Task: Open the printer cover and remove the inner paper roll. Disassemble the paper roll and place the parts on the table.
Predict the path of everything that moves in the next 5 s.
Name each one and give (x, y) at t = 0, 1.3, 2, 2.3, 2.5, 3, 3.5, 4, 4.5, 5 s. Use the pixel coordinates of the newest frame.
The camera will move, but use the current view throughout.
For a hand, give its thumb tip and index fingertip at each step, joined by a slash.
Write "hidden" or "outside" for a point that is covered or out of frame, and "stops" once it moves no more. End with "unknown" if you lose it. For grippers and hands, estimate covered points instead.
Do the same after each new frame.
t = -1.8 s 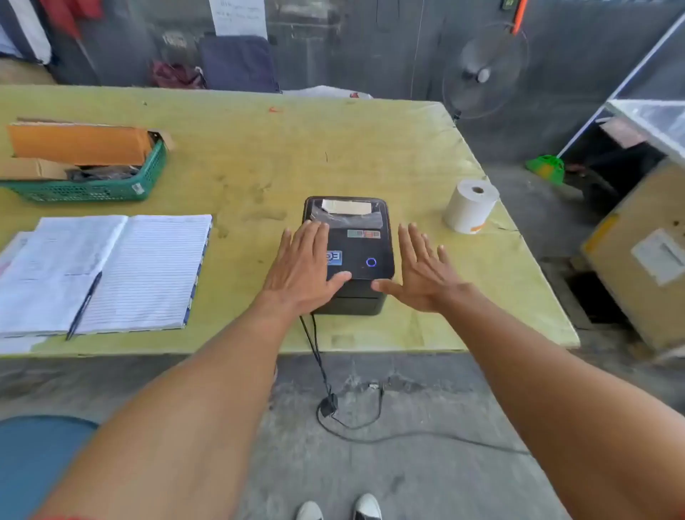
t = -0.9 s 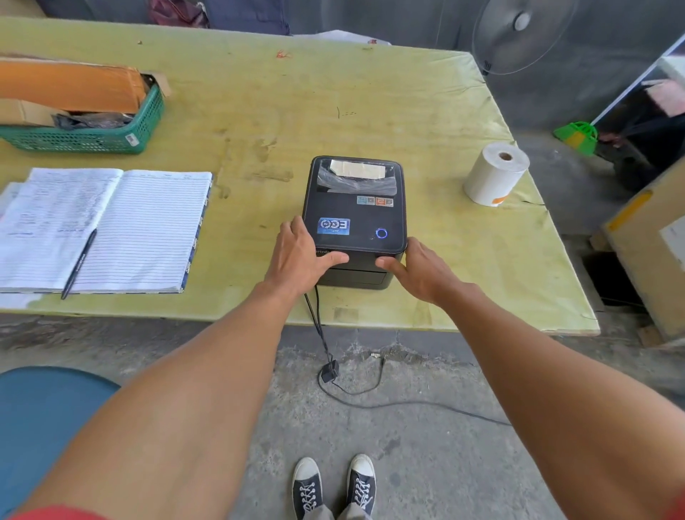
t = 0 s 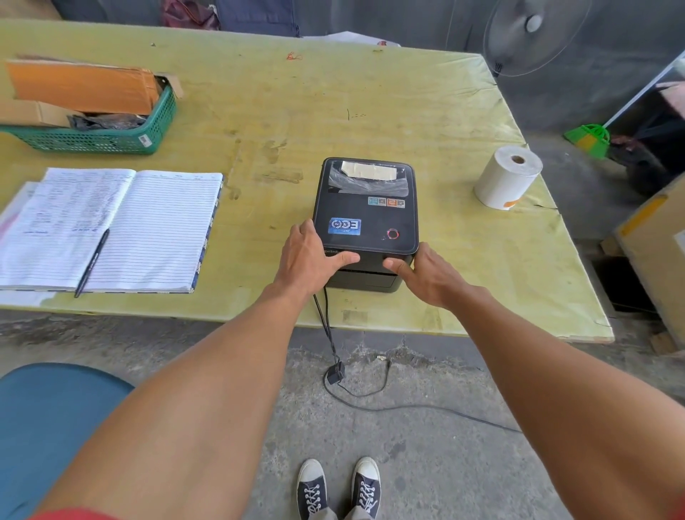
black printer cover: (366, 208) (375, 121) stops
brown cardboard core: hidden (365, 202) (365, 202) (365, 202) (365, 202) (366, 201) (387, 170) (454, 226) (497, 249) (490, 247)
black plastic shaft: hidden hidden hidden hidden hidden hidden hidden (461, 225) (518, 247) (508, 243)
flat black end cap: hidden hidden hidden hidden (395, 204) (396, 199) (425, 179) (502, 241) (557, 273) (557, 264)
flat black end cap: hidden hidden hidden hidden (337, 198) (339, 197) (358, 149) (414, 218) (467, 242) (461, 241)
left hand: (358, 251)/(308, 221) (355, 72)/(332, 106) (324, 90)/(321, 111) (316, 185)/(322, 167) (330, 206)/(331, 182) (345, 208)/(337, 199) (377, 147)/(372, 160) (453, 212)/(434, 212) (498, 241)/(477, 242) (490, 240)/(474, 242)
right hand: (384, 257)/(406, 251) (405, 72)/(418, 113) (431, 77)/(437, 116) (407, 203)/(416, 194) (395, 220)/(403, 193) (386, 212)/(389, 198) (419, 178)/(416, 185) (490, 239)/(483, 247) (535, 281)/(541, 280) (525, 238)/(522, 256)

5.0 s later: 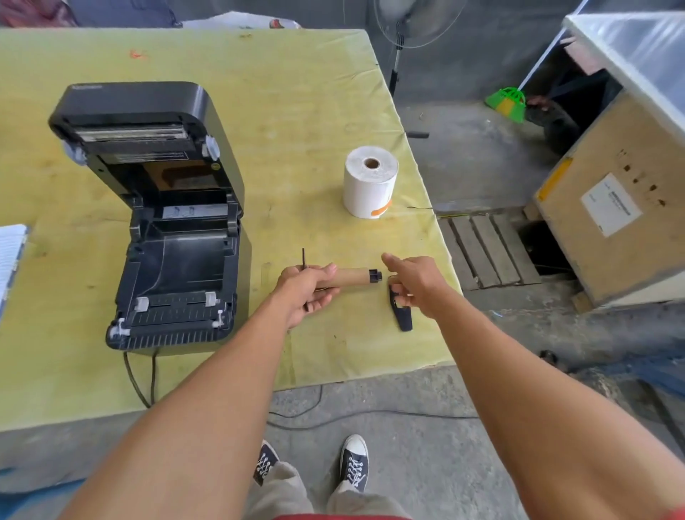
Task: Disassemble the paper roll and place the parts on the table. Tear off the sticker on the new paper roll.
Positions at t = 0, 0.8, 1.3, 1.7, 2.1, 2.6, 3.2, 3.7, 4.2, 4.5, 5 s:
brown cardboard core: (339, 278) (308, 271) (318, 271) (341, 257) (325, 302) (329, 307) (332, 307) (326, 306) stops
black plastic shaft: (348, 277) (370, 307) stops
flat black end cap: (304, 277) (273, 275) (281, 276) (286, 279) (290, 298) (293, 314) stops
white paper roll: (369, 182) (369, 182) (369, 182) (369, 182) (369, 182) (369, 182) (369, 182) (369, 182) (371, 182) (371, 187) (355, 171)
orange sticker: (380, 210) (380, 210) (380, 210) (380, 210) (380, 210) (380, 210) (380, 210) (380, 210) (379, 211) (377, 216) (374, 156)
left hand: (340, 268)/(327, 271) (302, 264)/(299, 266) (308, 263)/(308, 266) (297, 266)/(309, 277) (300, 292)/(291, 297) (293, 313)/(283, 290) (281, 311)/(270, 293) (284, 235)/(284, 220) (363, 196)/(363, 165) (384, 193)/(369, 176) (357, 148)/(348, 160)
right hand: (381, 258)/(386, 276) (365, 276)/(371, 273) (328, 264)/(334, 267) (357, 237)/(357, 242) (313, 278)/(328, 275) (319, 286)/(328, 280) (327, 279)/(339, 271) (369, 247)/(381, 238) (391, 225)/(403, 217) (397, 210)/(402, 201) (383, 147)/(381, 147)

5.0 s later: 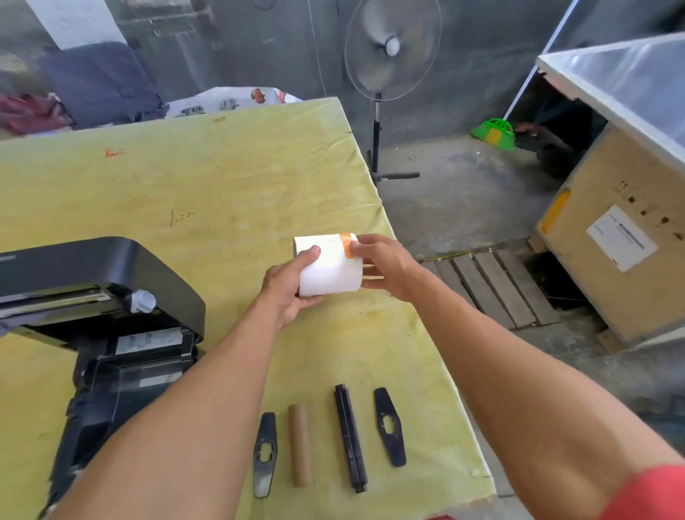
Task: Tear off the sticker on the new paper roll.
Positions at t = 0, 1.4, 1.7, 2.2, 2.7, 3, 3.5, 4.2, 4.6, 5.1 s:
white paper roll: (329, 264) (296, 305) (298, 298) (300, 289) (299, 283) (291, 281) (289, 286) (288, 300) (282, 283) (299, 278)
orange sticker: (348, 246) (323, 277) (348, 289) (365, 334) (364, 329) stops
left hand: (322, 252)/(316, 261) (270, 287)/(271, 308) (274, 279)/(276, 299) (283, 270)/(282, 287) (278, 262)/(275, 281) (269, 261)/(265, 281) (264, 264)/(265, 284) (256, 295)/(267, 302) (251, 276)/(257, 286) (273, 267)/(275, 279)
right hand: (351, 248)/(351, 242) (328, 269)/(326, 277) (358, 287)/(350, 273) (370, 335)/(366, 328) (358, 320)/(362, 297) (346, 285)/(357, 272) (297, 311)/(308, 294) (305, 278)/(311, 304) (357, 367)/(376, 368) (345, 407)/(355, 394)

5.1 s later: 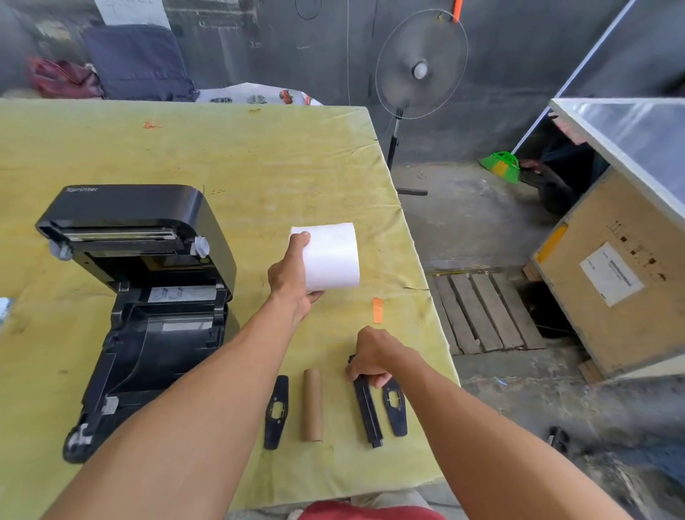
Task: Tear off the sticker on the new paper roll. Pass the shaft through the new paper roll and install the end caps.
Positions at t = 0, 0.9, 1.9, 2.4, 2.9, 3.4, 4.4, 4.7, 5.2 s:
black plastic shaft: (366, 402) (383, 225) (370, 225) (353, 228) (351, 232) (356, 249) (349, 269) (354, 253) (351, 256)
flat black end cap: (394, 401) (394, 401) (394, 401) (394, 401) (394, 401) (394, 401) (370, 314) (362, 250) (351, 235)
white paper roll: (326, 256) (305, 226) (301, 224) (312, 225) (314, 232) (320, 244) (313, 264) (318, 247) (313, 235)
left hand: (310, 239)/(308, 253) (286, 204)/(289, 222) (282, 199)/(284, 215) (295, 199)/(296, 216) (298, 207)/(298, 223) (305, 223)/(302, 238) (296, 242)/(297, 256) (300, 224)/(301, 239) (291, 211)/(296, 222)
right hand: (355, 379)/(366, 368) (416, 229)/(399, 227) (395, 210)/(385, 217) (363, 231)/(358, 222) (354, 242)/(352, 229) (362, 247)/(366, 249) (375, 308)/(375, 313) (368, 247)/(360, 247) (358, 249)/(354, 229)

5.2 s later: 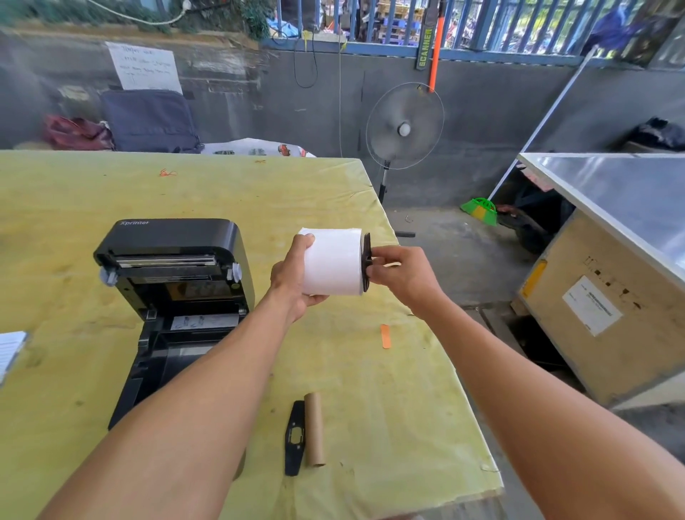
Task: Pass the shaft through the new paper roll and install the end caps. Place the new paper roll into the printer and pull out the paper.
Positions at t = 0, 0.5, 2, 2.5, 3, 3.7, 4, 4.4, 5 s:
black plastic shaft: (369, 278) (367, 280) (313, 340) (315, 341) (313, 340) (305, 315) hidden hidden hidden
flat black end cap: (366, 262) (363, 283) (389, 317) (387, 314) (385, 311) (384, 284) (383, 290) (365, 312) hidden
flat black end cap: (295, 436) (295, 436) (298, 436) (295, 411) (289, 372) (302, 318) (305, 321) (281, 328) hidden
white paper roll: (332, 262) (328, 279) (353, 334) (354, 334) (351, 333) (345, 307) (342, 312) (324, 330) (144, 384)
left hand: (315, 240)/(315, 252) (312, 256)/(314, 268) (293, 423)/(288, 428) (281, 414)/(280, 406) (284, 379)/(285, 387) (292, 319)/(294, 302) (298, 325)/(295, 306) (290, 327)/(299, 342) (98, 374)/(112, 395)
right hand: (373, 273)/(368, 257) (371, 289)/(368, 279) (364, 313)/(371, 325) (364, 313)/(372, 325) (361, 311)/(369, 323) (355, 282)/(364, 295) (355, 287)/(361, 300) (336, 302)/(351, 314) (178, 356)/(204, 363)

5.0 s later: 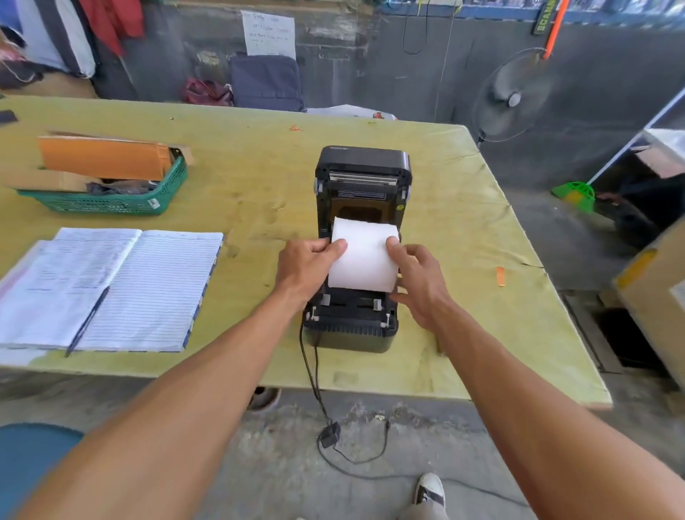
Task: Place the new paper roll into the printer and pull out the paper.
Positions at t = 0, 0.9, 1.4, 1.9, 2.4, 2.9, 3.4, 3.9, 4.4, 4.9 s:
left hand: (346, 239)/(342, 259) (340, 237)/(339, 255) (338, 255)/(340, 263) (337, 261)/(332, 273) (340, 274)/(339, 227) (330, 286)/(340, 259) (320, 290)/(332, 276) (316, 297)/(323, 290) (320, 291)/(330, 293) (330, 306)/(332, 315)
right hand: (390, 238)/(393, 253) (372, 241)/(381, 239) (366, 252)/(381, 247) (366, 258)/(378, 256) (362, 273)/(377, 231) (371, 290)/(373, 263) (376, 287)/(376, 282) (374, 295)/(365, 291) (368, 298)/(363, 298) (368, 305)/(363, 304)

